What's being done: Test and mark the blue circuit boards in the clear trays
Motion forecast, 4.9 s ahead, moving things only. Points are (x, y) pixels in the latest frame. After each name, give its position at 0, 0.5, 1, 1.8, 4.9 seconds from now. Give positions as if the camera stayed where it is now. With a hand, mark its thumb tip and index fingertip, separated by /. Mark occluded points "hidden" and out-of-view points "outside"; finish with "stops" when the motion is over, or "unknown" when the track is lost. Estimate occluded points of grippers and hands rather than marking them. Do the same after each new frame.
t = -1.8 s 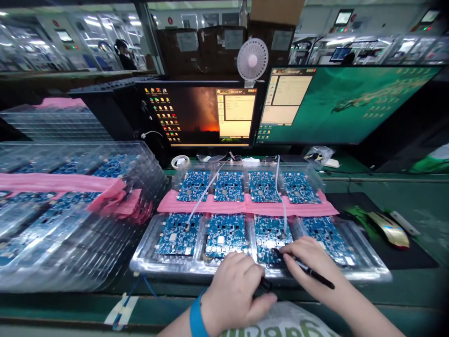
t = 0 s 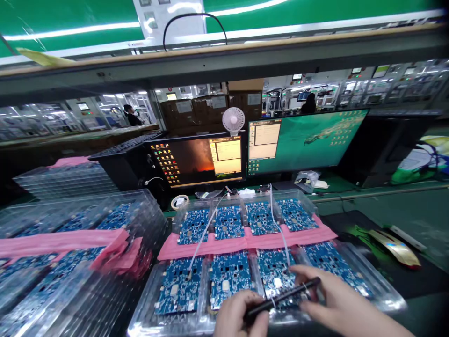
black marker pen: (284, 298) (261, 287) (258, 287) (259, 292) hidden
black marker cap: (269, 313) (253, 289) (256, 290) (253, 297) hidden
white test cable: (277, 225) (274, 223) (273, 222) (262, 196) (260, 204)
right hand: (302, 302)/(287, 270) (293, 266)/(294, 270) (289, 263)/(292, 268) (269, 213)/(274, 217) unknown

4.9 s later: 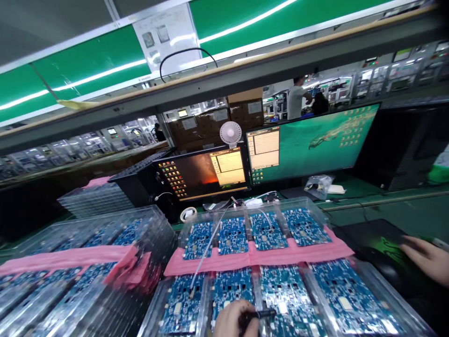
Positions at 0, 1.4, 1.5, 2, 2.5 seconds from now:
black marker pen: hidden outside outside (186, 315) (183, 321)

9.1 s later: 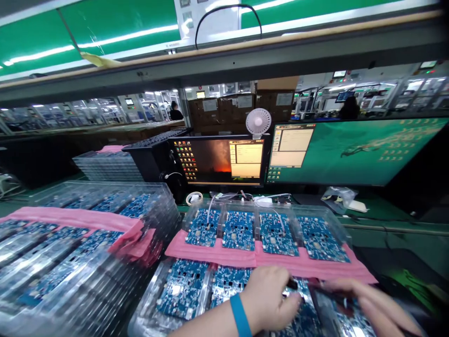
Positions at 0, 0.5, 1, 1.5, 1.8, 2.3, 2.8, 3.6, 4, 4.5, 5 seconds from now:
black marker pen: hidden (303, 238) (302, 239) (312, 244) (308, 251) (304, 256) (275, 230) (278, 234) (278, 235) (280, 238) (281, 239)
black marker cap: (292, 284) (275, 262) (275, 262) (274, 250) (279, 257) (279, 261) (264, 244) (267, 246) (267, 247) stops
white test cable: (276, 213) (276, 213) (276, 213) (276, 213) (276, 213) (276, 213) (277, 209) (283, 206) (312, 199) (314, 210) (287, 201)
left hand: (299, 300)/(290, 287) (277, 265)/(274, 267) (277, 264)/(274, 266) (275, 253)/(276, 252) (281, 261)/(284, 258) (280, 264)/(285, 260) (267, 248)/(266, 244) (269, 250)/(268, 247) (269, 250)/(268, 248) (270, 252)/(269, 251) (270, 253)/(269, 254)

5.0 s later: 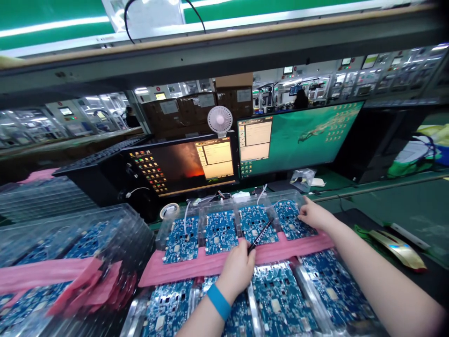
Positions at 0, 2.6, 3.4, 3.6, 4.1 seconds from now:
black marker pen: (261, 234) (297, 262) (191, 249) (191, 251) (224, 243)
black marker cap: (250, 248) (250, 258) (220, 263) (212, 265) (198, 267)
white test cable: (262, 195) (258, 203) stops
left hand: (253, 251)/(252, 252) (251, 270)/(250, 260) (199, 278)/(200, 278) (200, 278)/(200, 278) (196, 272)/(198, 271)
right hand: (300, 217)/(304, 219) (304, 249)/(290, 247) (182, 252)/(183, 256) (181, 254)/(182, 258) (212, 239)/(216, 248)

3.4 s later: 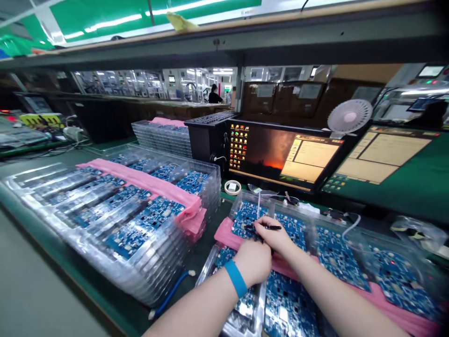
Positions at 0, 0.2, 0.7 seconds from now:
black marker pen: (265, 227) (264, 229) (319, 245)
black marker cap: (306, 261) (294, 256) (272, 247)
right hand: (256, 224)/(254, 228) (255, 225)/(253, 229) (305, 233)/(302, 243)

